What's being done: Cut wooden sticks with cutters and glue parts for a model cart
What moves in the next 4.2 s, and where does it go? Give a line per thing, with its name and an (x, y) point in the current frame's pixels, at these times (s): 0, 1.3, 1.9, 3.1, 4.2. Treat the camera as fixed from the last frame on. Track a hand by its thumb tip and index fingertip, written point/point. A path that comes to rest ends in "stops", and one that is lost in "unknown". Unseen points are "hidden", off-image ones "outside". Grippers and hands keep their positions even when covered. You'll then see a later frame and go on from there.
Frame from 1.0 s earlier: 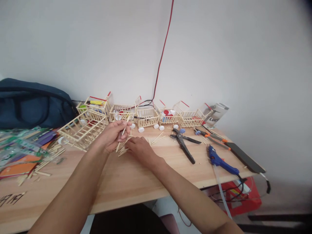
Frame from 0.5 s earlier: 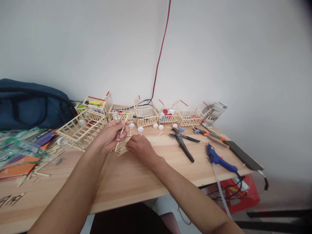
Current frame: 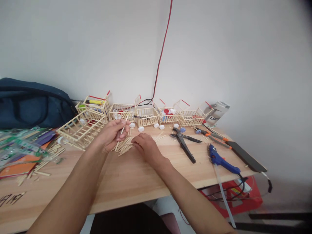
long wooden stick: (122, 132) (126, 136) (130, 139) (131, 142) (131, 142)
left hand: (128, 123)/(130, 124) (135, 124)/(134, 128) (140, 128)/(139, 133) (140, 132)/(141, 136) (143, 134)/(137, 138)
right hand: (133, 143)/(132, 145) (143, 134)/(144, 136) (145, 133)/(146, 135) (148, 132)/(147, 135) (148, 133)/(147, 137)

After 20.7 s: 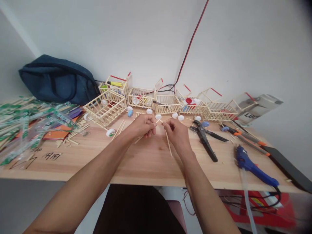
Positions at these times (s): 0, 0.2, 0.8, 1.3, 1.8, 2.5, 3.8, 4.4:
left hand: (158, 125)/(156, 127) (158, 125)/(156, 127) (158, 125)/(155, 126) (158, 127)/(156, 126) (157, 127)/(155, 121) (153, 126)/(154, 124) stops

